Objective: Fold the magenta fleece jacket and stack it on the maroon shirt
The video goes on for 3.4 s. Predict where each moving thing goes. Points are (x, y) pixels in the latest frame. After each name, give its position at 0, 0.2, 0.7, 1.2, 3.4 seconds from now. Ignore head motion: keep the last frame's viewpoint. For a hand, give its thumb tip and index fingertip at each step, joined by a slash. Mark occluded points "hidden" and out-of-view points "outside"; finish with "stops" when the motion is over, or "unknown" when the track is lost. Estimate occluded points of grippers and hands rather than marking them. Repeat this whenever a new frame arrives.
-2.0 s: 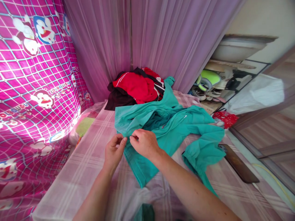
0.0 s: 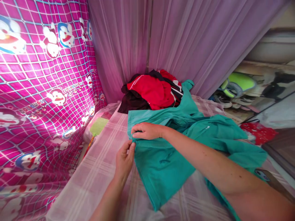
teal zip-up jacket: (187, 135) (185, 135) (185, 137) (188, 142) (176, 143)
left hand: (135, 144)/(136, 143) (134, 142)/(136, 146) (137, 142)/(137, 145) (139, 146)/(134, 156) unknown
right hand: (133, 136)/(133, 140) (131, 136)/(132, 139) (138, 134)/(135, 135) (141, 150)/(143, 155) (190, 144)/(190, 150)

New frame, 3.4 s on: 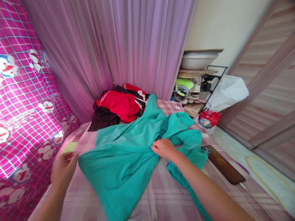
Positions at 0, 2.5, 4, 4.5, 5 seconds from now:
teal zip-up jacket: (143, 146) hidden (132, 148) (135, 148) (137, 148)

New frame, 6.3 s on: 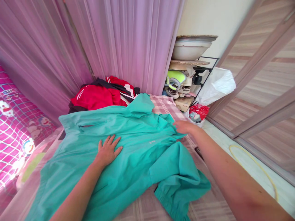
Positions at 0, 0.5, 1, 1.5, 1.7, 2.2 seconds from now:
teal zip-up jacket: (125, 153) (124, 151) (126, 151) (124, 152) (121, 151) (122, 141)
right hand: (174, 131)/(171, 128) (160, 116)/(162, 112) (154, 119)/(151, 114) (148, 113)/(147, 106) (140, 112)/(138, 107) (143, 97)/(147, 89)

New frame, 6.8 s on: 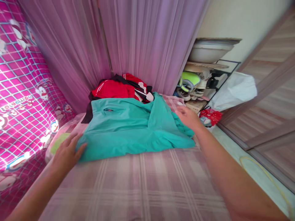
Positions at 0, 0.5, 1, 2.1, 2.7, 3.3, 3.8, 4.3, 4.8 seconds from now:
teal zip-up jacket: (136, 130) (137, 131) (142, 144) (138, 144) (136, 140) (149, 140) (148, 139) (140, 141) (143, 142)
left hand: (85, 143)/(85, 134) (76, 145)/(75, 145) (78, 154)/(74, 149) (112, 158)/(114, 147) (120, 149)/(117, 143) (173, 114)/(175, 116) (159, 100)/(160, 100) (150, 95)/(149, 95) (107, 149)/(104, 149)
right hand: (176, 111)/(177, 108) (187, 133)/(185, 131) (194, 153)/(188, 143) (155, 156)/(152, 146) (187, 152)/(186, 143) (189, 151)/(187, 143) (192, 151)/(190, 145) (191, 151)/(189, 150) (195, 161)/(190, 160)

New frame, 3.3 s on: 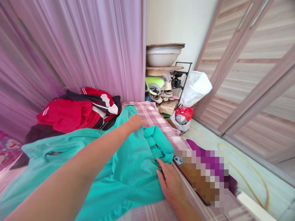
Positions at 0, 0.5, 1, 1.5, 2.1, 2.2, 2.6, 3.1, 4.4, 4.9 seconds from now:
teal zip-up jacket: (111, 169) (106, 170) (90, 180) (92, 182) (96, 183) (97, 181) (95, 183) (101, 179) (91, 193) (84, 204)
left hand: (140, 125)/(144, 126) (121, 113)/(123, 113) (98, 113)/(100, 113) outside (26, 205)/(35, 189) (18, 216)/(25, 210) outside (108, 156)/(106, 158) outside outside/(39, 220)
right hand: (158, 169)/(155, 159) (162, 167)/(159, 160) (161, 167)/(160, 166) (164, 182)/(159, 182) (169, 185)/(161, 185) (169, 185)/(162, 184) (174, 189)/(163, 184) (163, 179)/(165, 183) (170, 195)/(159, 194) (121, 197)/(117, 178)

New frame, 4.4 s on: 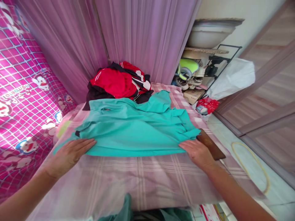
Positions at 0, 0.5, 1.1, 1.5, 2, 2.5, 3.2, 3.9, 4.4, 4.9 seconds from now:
left hand: (84, 151)/(96, 144) (108, 138)/(109, 135) (130, 137)/(130, 128) (104, 102)/(104, 97) (104, 99)/(103, 101) (109, 106)/(109, 107) (94, 111)/(89, 110) (95, 113)/(95, 110) stops
right hand: (187, 146)/(178, 145) (159, 134)/(154, 126) (146, 132)/(146, 129) (154, 103)/(153, 92) (152, 88)/(154, 84) (154, 109)/(155, 106) (111, 108)/(110, 109) (101, 109)/(104, 110) (119, 108)/(122, 109) (133, 112)/(134, 112)

